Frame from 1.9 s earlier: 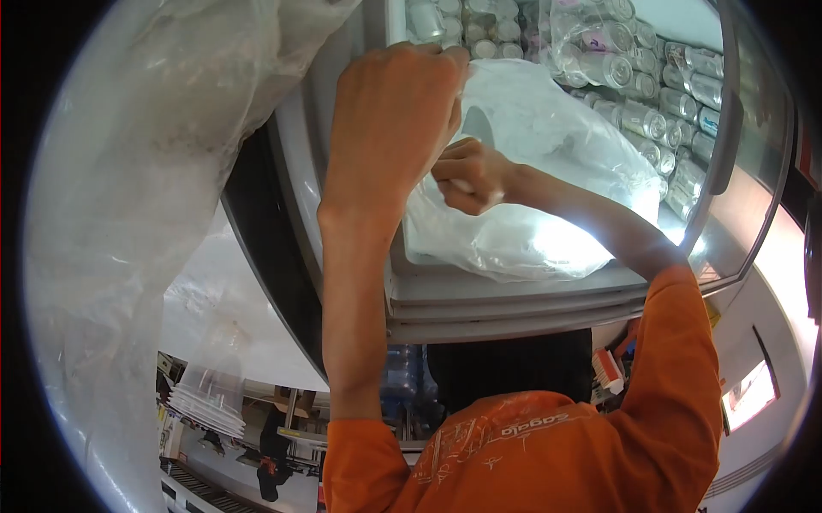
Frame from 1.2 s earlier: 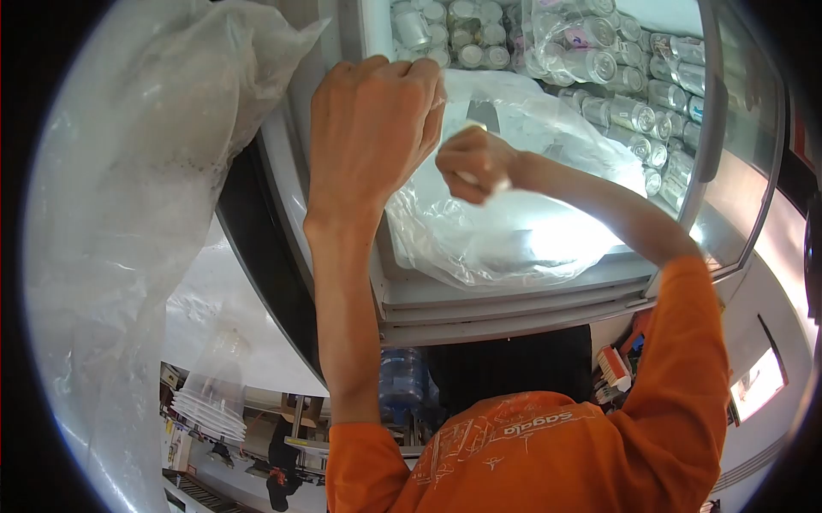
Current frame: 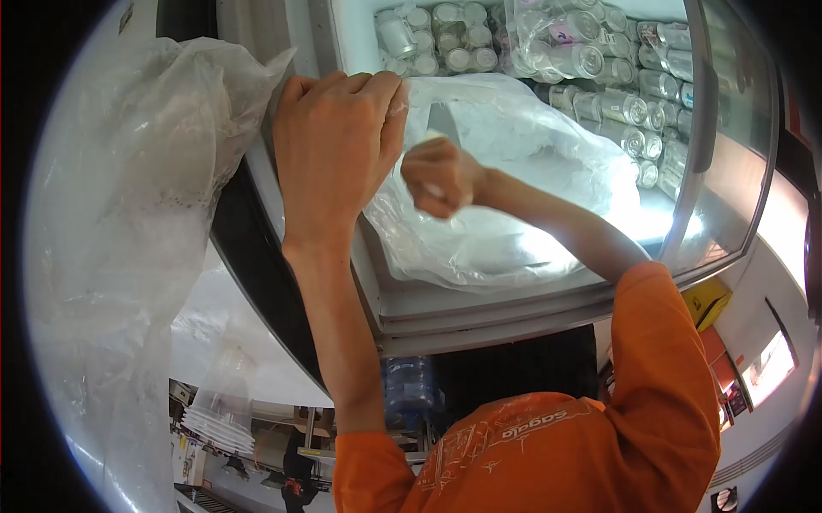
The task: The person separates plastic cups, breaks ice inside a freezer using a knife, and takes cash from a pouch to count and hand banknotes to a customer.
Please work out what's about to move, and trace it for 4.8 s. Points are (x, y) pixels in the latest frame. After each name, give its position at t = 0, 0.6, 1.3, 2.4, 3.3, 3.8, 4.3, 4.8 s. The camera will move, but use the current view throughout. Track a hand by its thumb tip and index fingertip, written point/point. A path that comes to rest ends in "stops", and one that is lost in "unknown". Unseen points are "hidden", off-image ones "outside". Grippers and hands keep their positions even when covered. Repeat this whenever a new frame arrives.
large kitchen knife with cream handle: (441, 128) (432, 131) (443, 128) (714, 406) (622, 270) hidden hidden hidden
plastic bag of ice: (501, 180) (499, 180) (500, 178) (523, 192) (561, 246) (507, 182) (506, 188) (505, 194)
left hand: (400, 91)/(387, 103) (397, 92)/(382, 93) (399, 92)/(386, 90) (419, 138)/(385, 131) (507, 328)/(503, 330) (501, 317)/(499, 321) stops
right hand: (416, 190)/(425, 186) (409, 185)/(417, 181) (425, 138)/(434, 143) (739, 405)/(725, 392) (660, 230)/(638, 241) (441, 194)/(447, 191) (478, 166)/(480, 165) (486, 148)/(483, 141)

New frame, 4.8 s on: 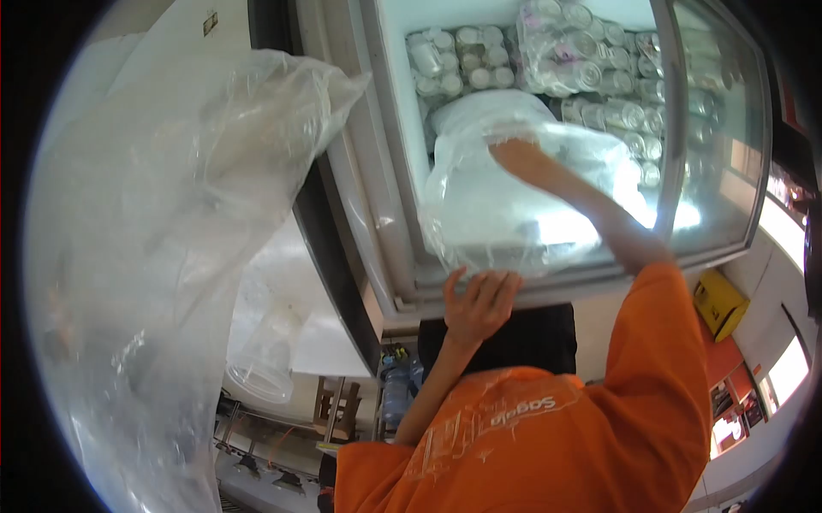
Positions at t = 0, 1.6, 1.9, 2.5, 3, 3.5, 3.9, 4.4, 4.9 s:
right hand: (503, 152)/(500, 147) (531, 163)/(526, 157) (528, 158)/(515, 150) (544, 155)/(544, 150) (553, 157)/(553, 148) (540, 157)/(530, 144) (539, 150)/(535, 140) (534, 157)/(536, 152) (533, 170)/(537, 166)

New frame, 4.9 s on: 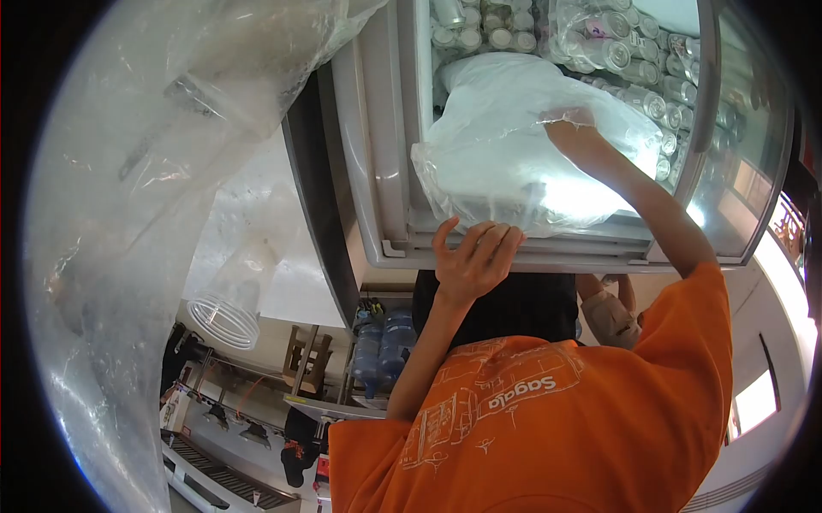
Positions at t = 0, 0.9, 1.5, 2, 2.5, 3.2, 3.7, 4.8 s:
right hand: (547, 133)/(552, 130) (554, 127)/(556, 119) (550, 112)/(552, 104) (568, 113)/(568, 104) (575, 118)/(572, 113) (567, 125)/(563, 116) (575, 135)/(577, 127) (578, 130)/(577, 123)

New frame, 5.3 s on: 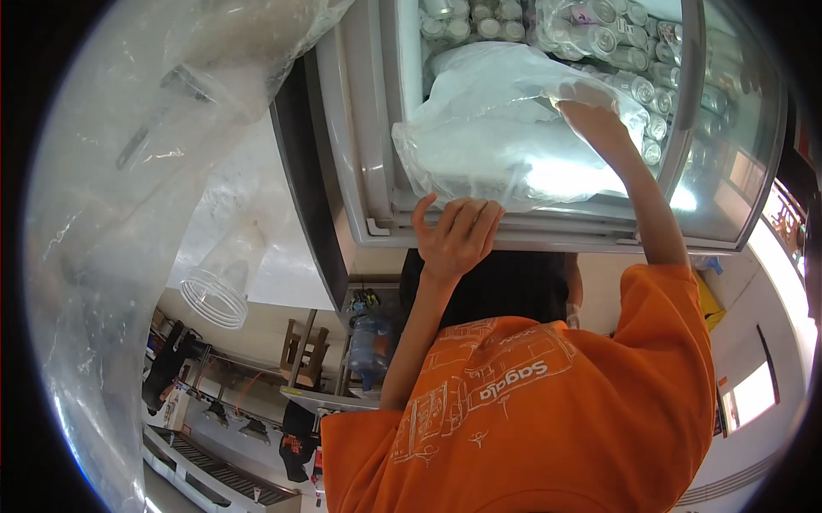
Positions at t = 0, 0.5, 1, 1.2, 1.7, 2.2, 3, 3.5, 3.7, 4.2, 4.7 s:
large kitchen knife with cream handle: hidden (535, 98) (524, 96) (520, 95) (614, 170) (736, 133) (727, 136) (727, 124) stops
plastic bag of ice: (507, 128) (509, 129) (510, 128) (511, 126) (523, 121) (528, 122) stops
large clear plastic bag: (139, 149) (139, 149) (139, 149) (139, 149) (139, 149) (139, 149) (129, 99) (196, 50) (197, 56) (155, 111) (186, 138)
metal ice scoop: (224, 46) (224, 46) (224, 46) (224, 46) (224, 46) (224, 46) (224, 46) (261, 14) (211, 27) (82, 316) hidden
left hand: (495, 209)/(490, 210) (495, 208)/(492, 209) (495, 209)/(491, 211) (494, 205)/(490, 207) (499, 218)/(494, 217) (499, 225)/(496, 220) unknown
right hand: (556, 105)/(556, 93) (533, 105)/(531, 94) (538, 110)/(535, 103) (529, 101)/(530, 95) (699, 255)/(697, 226) (742, 240)/(748, 230) (715, 242)/(739, 246) (654, 272)/(670, 270) (660, 272)/(674, 269) (663, 257)/(671, 254) (707, 316)/(715, 290)

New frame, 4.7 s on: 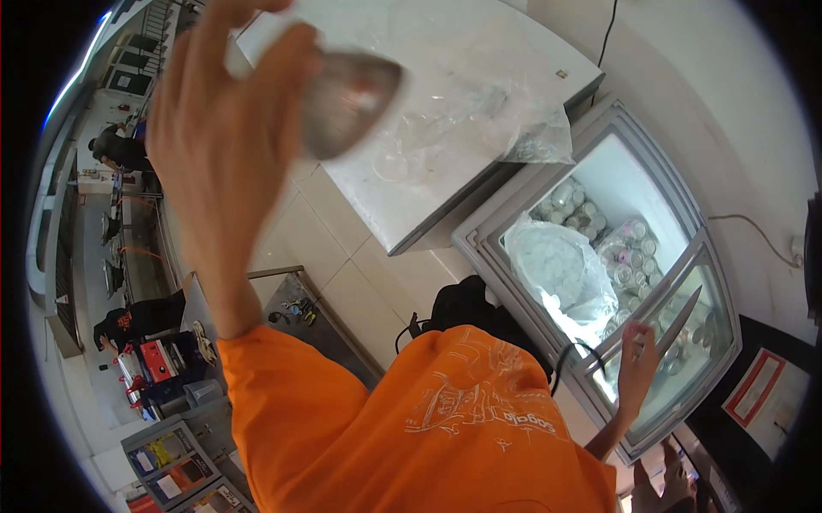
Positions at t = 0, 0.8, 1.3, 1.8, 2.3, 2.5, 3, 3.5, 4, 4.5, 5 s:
plastic bag of ice: (559, 276) (555, 278) (573, 255) (573, 255) (573, 253) (566, 257) (559, 261) (551, 284) (561, 266) stops
metal ice scoop: (337, 100) (564, 282) hidden hidden hidden hidden (529, 265) (547, 268) (567, 274) (582, 285) (585, 284)
left hand: (300, 64)/(312, 48) (547, 244)/(554, 227) (565, 225)/(589, 211) (564, 220)/(584, 211) (564, 222)/(586, 210) (565, 218)/(585, 205) (556, 208)/(579, 197) (550, 226)/(563, 217) (410, 182)/(370, 145) stops
right hand: (621, 339)/(627, 334) (566, 288)/(569, 278) (579, 293)/(583, 284) (581, 293)/(584, 285) (576, 277)/(578, 270) (564, 257)/(566, 253) (558, 251)/(557, 250) (560, 257)/(556, 256) (573, 284)/(570, 277) (584, 301)/(580, 298) (594, 296)/(594, 294)

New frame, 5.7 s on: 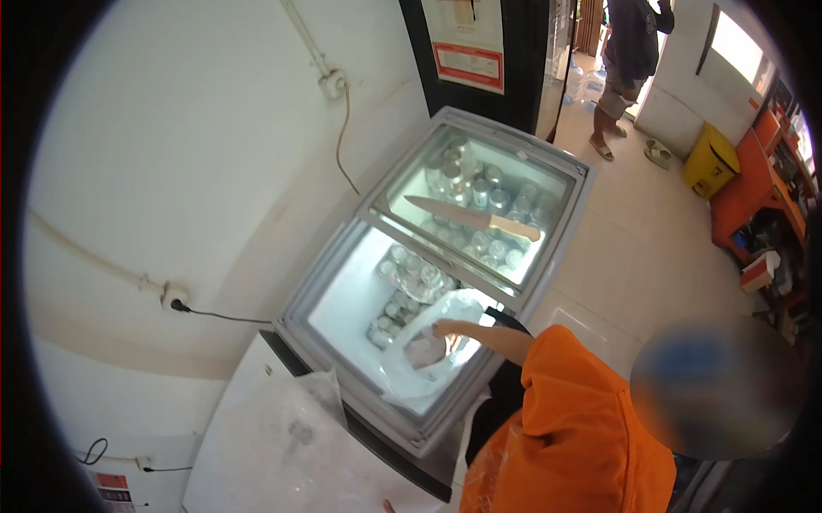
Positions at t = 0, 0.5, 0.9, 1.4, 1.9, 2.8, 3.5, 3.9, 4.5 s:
brown baseball cap: hidden hidden hidden (782, 168) (782, 168) (782, 168) (783, 167) (790, 179) (792, 184)
left hand: (382, 500)/outside (426, 445)/(395, 472) (575, 322)/(567, 303) (683, 277)/(682, 261) (741, 244)/(740, 239) (768, 208)/(766, 206) (786, 172)/(788, 163) (793, 185)/(795, 179) (794, 194)/(794, 187)
right hand: (437, 339)/(437, 334) (440, 350)/(435, 343) (723, 262)/(712, 242) (744, 305)/(740, 302) (721, 308)/(713, 321) (779, 233)/(778, 238) (797, 208)/(796, 209) (800, 196)/(800, 197) (779, 155)/(778, 157)

